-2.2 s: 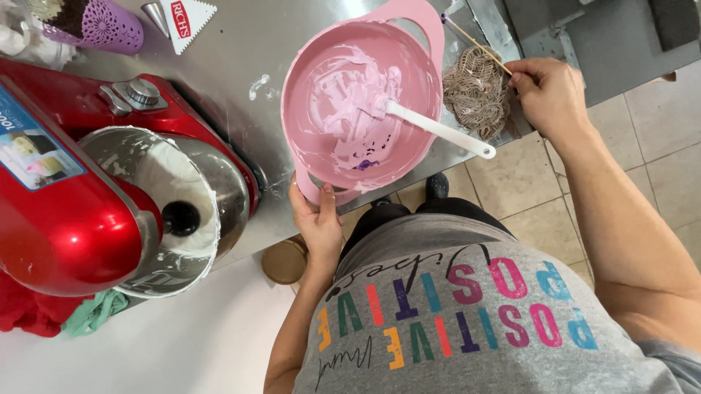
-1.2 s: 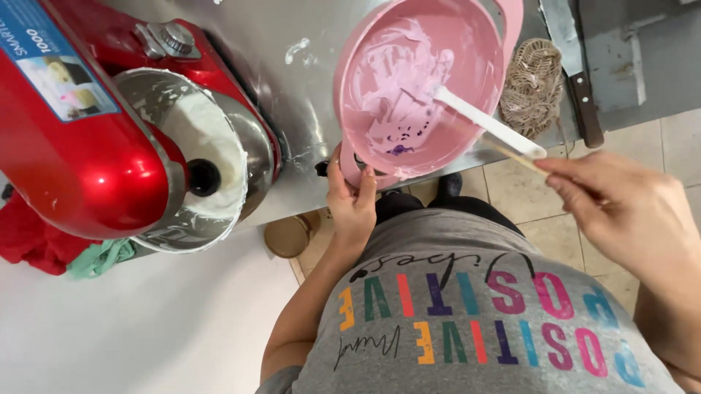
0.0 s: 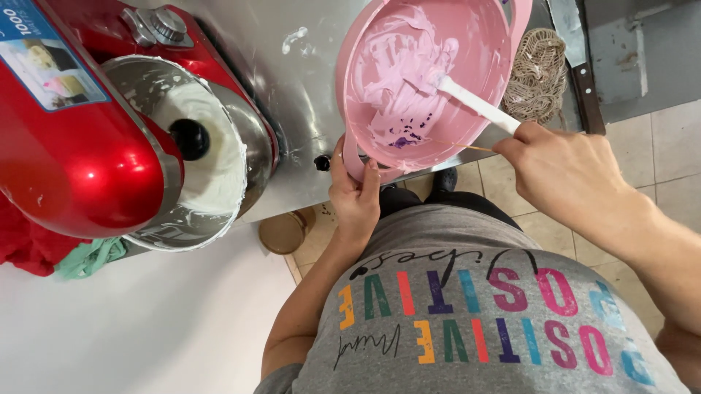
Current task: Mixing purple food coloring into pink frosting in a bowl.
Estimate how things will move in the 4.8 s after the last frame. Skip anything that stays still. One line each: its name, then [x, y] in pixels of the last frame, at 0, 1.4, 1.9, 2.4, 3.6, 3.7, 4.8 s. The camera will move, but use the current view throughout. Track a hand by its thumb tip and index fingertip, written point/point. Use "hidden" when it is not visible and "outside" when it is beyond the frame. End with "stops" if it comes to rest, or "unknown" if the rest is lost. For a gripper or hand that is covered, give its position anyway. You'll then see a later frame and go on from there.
pink mixing bowl with handles: [427, 80] [426, 81] [427, 79] [427, 78] [416, 70] [419, 68] [443, 76]
thin wooden skewer: [482, 149] [482, 124] [485, 119] hidden [542, 51] [548, 48] [563, 89]
white-handled spatula: [475, 103] [475, 103] [475, 103] [475, 103] [475, 103] [475, 103] [476, 158]
left hand: [371, 163]/[347, 138] [371, 165]/[345, 139] [371, 165]/[344, 139] [372, 163]/[346, 137] [369, 160]/[339, 133] [367, 158]/[339, 132] [385, 168]/[364, 156]
right hand: [531, 157]/[504, 146] [542, 153]/[520, 150] [538, 151]/[524, 152] [533, 154]/[524, 152] [554, 72]/[554, 58] [560, 73]/[559, 55] [508, 181]/[496, 162]

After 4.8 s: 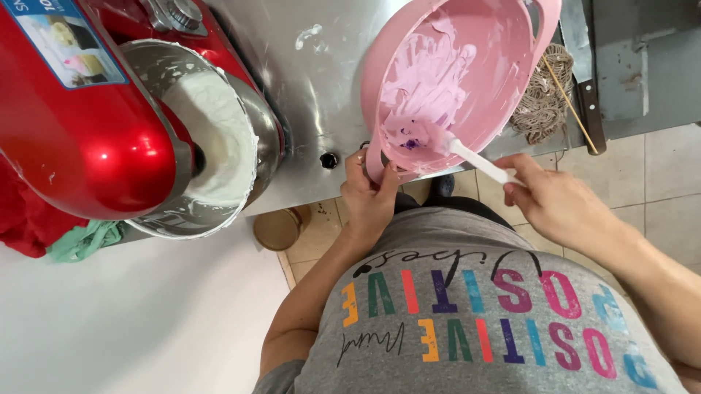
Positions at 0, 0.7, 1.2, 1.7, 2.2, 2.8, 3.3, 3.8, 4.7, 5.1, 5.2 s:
pink mixing bowl with handles: [453, 81] [453, 81] [452, 84] [455, 83] [453, 84] [456, 83] [456, 83] [457, 86] [459, 89] [469, 89] [468, 91]
white-handled spatula: [480, 163] [484, 151] [474, 168] [466, 164] [476, 164] [475, 170] [464, 168] [502, 143] [513, 132] [494, 159] [478, 172]
left hand: [390, 168]/[370, 155] [395, 169]/[374, 156] [396, 169]/[374, 157] [395, 169]/[376, 157] [394, 170]/[375, 159] [395, 170]/[377, 157] [396, 170]/[378, 158] [395, 171]/[376, 157] [398, 172]/[380, 160] [404, 173]/[384, 158] [403, 174]/[386, 159]
right hand: [510, 187]/[499, 168] [517, 185]/[503, 164] [518, 189]/[504, 171] [509, 184]/[491, 165] [529, 181]/[507, 166] [519, 190]/[504, 172] [512, 189]/[495, 171] [549, 174]/[521, 156] [556, 163]/[542, 139] [532, 180]/[516, 168] [516, 192]/[500, 184]

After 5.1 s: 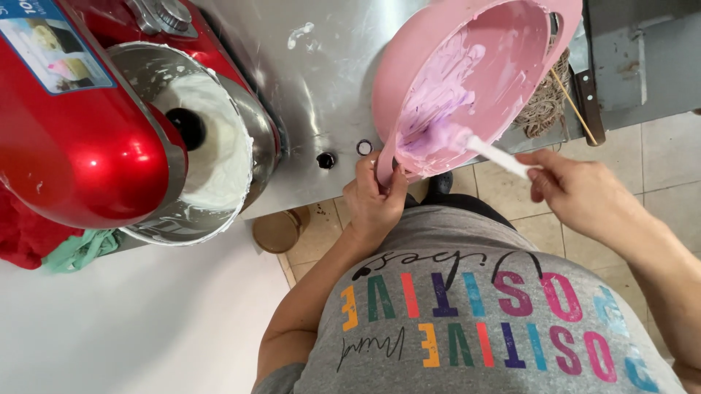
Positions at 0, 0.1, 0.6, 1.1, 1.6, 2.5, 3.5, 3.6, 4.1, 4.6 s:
white-handled spatula: [493, 154] [477, 168] [486, 156] [477, 155] [476, 155] [479, 158] [517, 90] [523, 82] [486, 109] [500, 113]
right hand: [532, 175]/[515, 164] [516, 188]/[499, 180] [525, 187]/[506, 174] [521, 185]/[502, 170] [516, 175]/[501, 161] [514, 187]/[499, 168] [566, 126]/[551, 106] [571, 118]/[557, 99] [537, 120]/[511, 103] [538, 139]/[523, 126]

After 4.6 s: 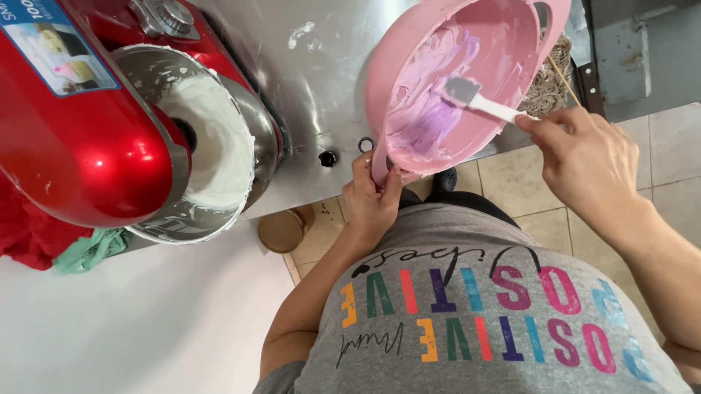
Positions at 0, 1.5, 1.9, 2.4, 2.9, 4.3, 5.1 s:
white-handled spatula: [498, 111] [512, 63] [508, 56] [477, 80] [466, 106] [511, 115] [446, 152]
right hand: [537, 136]/[522, 123] [558, 79]/[545, 56] [558, 65]/[545, 47] [520, 89]/[499, 73] [524, 101]/[507, 86] [553, 144]/[535, 119] [491, 176]/[472, 156]

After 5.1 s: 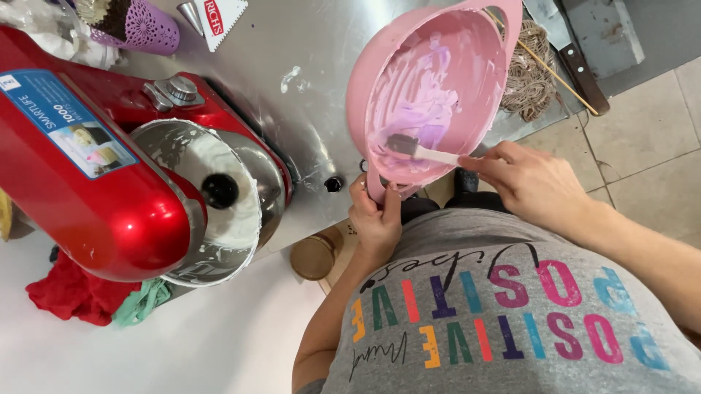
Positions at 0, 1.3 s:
white-handled spatula: [440, 156] [484, 136]
right hand: [489, 172]/[467, 156] [528, 160]/[501, 142]

